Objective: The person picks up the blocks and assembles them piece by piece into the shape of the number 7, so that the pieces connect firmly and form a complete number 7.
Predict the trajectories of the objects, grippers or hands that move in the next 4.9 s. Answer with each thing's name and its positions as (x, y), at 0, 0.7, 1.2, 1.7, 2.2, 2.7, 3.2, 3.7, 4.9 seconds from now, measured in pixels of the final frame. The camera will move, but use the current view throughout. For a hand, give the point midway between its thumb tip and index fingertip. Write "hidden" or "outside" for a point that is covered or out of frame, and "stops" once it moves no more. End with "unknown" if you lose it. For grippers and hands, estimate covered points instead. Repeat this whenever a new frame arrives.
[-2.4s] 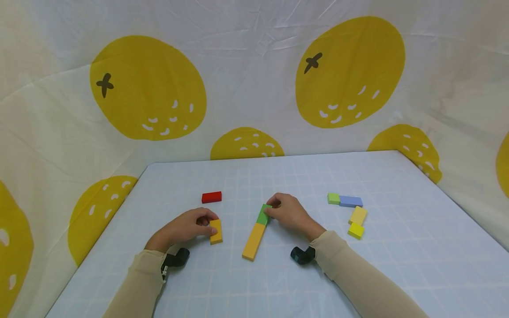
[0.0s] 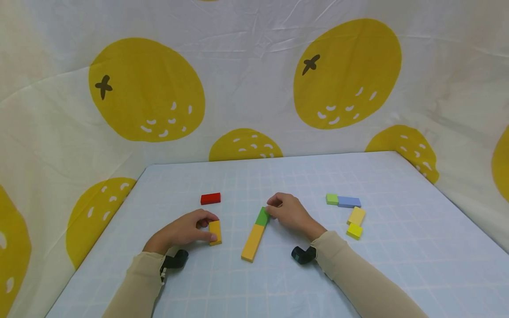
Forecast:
short orange block: (215, 232) (216, 232) (215, 232) (214, 231) (215, 231) (215, 229) (216, 226) (216, 224) (217, 220)
left hand: (216, 232) (215, 232) (215, 232) (215, 231) (215, 231) (215, 229) (216, 225) (216, 222) (218, 217)
right hand: (266, 208) (281, 202) (295, 194) (311, 192) (331, 193) (347, 191) (358, 192) (367, 198) (361, 209)

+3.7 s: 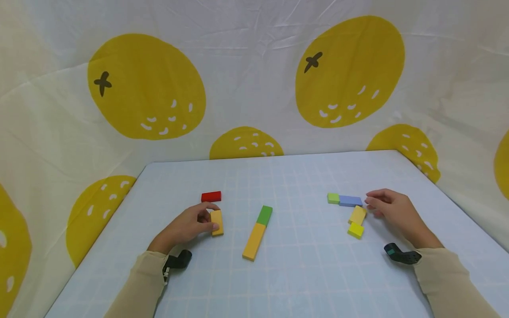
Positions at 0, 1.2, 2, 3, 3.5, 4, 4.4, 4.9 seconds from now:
short orange block: (217, 223) (218, 219) hidden (229, 209) (232, 206) (242, 203) (247, 200) (252, 192)
right hand: (368, 197) (363, 209) (363, 213) stops

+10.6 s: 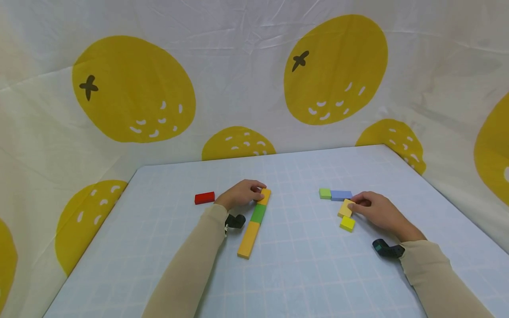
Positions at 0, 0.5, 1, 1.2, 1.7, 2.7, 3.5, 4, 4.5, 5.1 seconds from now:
left hand: (264, 194) (264, 194) (264, 194) (264, 194) (264, 194) (263, 194) (264, 194) (261, 191) (252, 191) (235, 185)

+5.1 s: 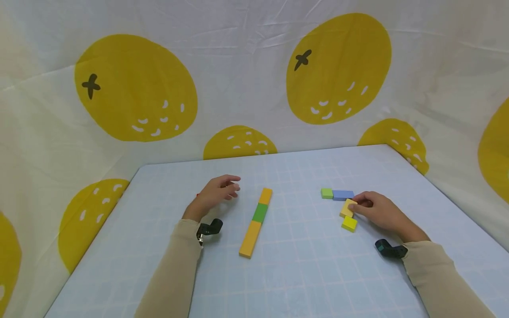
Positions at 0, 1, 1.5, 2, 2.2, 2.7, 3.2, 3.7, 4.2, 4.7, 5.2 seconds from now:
pale yellow rectangular block: (348, 208) (348, 208) (349, 209) (349, 208) (348, 207) (348, 205) (347, 203) (346, 199) (338, 201) (334, 205) (334, 205)
left hand: (237, 184) (217, 182) (210, 179) (208, 180) (208, 180) (207, 181) (200, 178) stops
right hand: (352, 205) (352, 206) (352, 206) (351, 206) (350, 206) (350, 202) (349, 199) (348, 194) (340, 196) (334, 199) (336, 197)

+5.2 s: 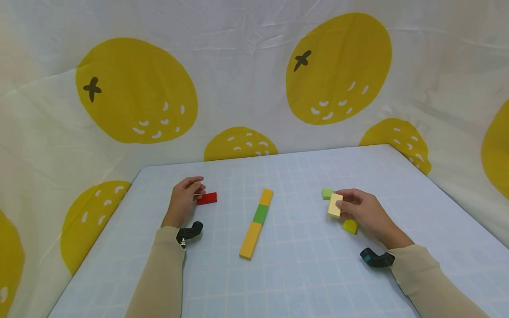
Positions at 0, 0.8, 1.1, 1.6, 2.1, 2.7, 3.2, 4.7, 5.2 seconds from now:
pale yellow rectangular block: (335, 206) (329, 206) (328, 207) (324, 210) (311, 204) (302, 196) (292, 191) (285, 187) (283, 182)
right hand: (337, 198) (331, 199) (330, 201) (325, 203) (312, 198) (304, 190) (294, 186) (287, 181) (286, 176)

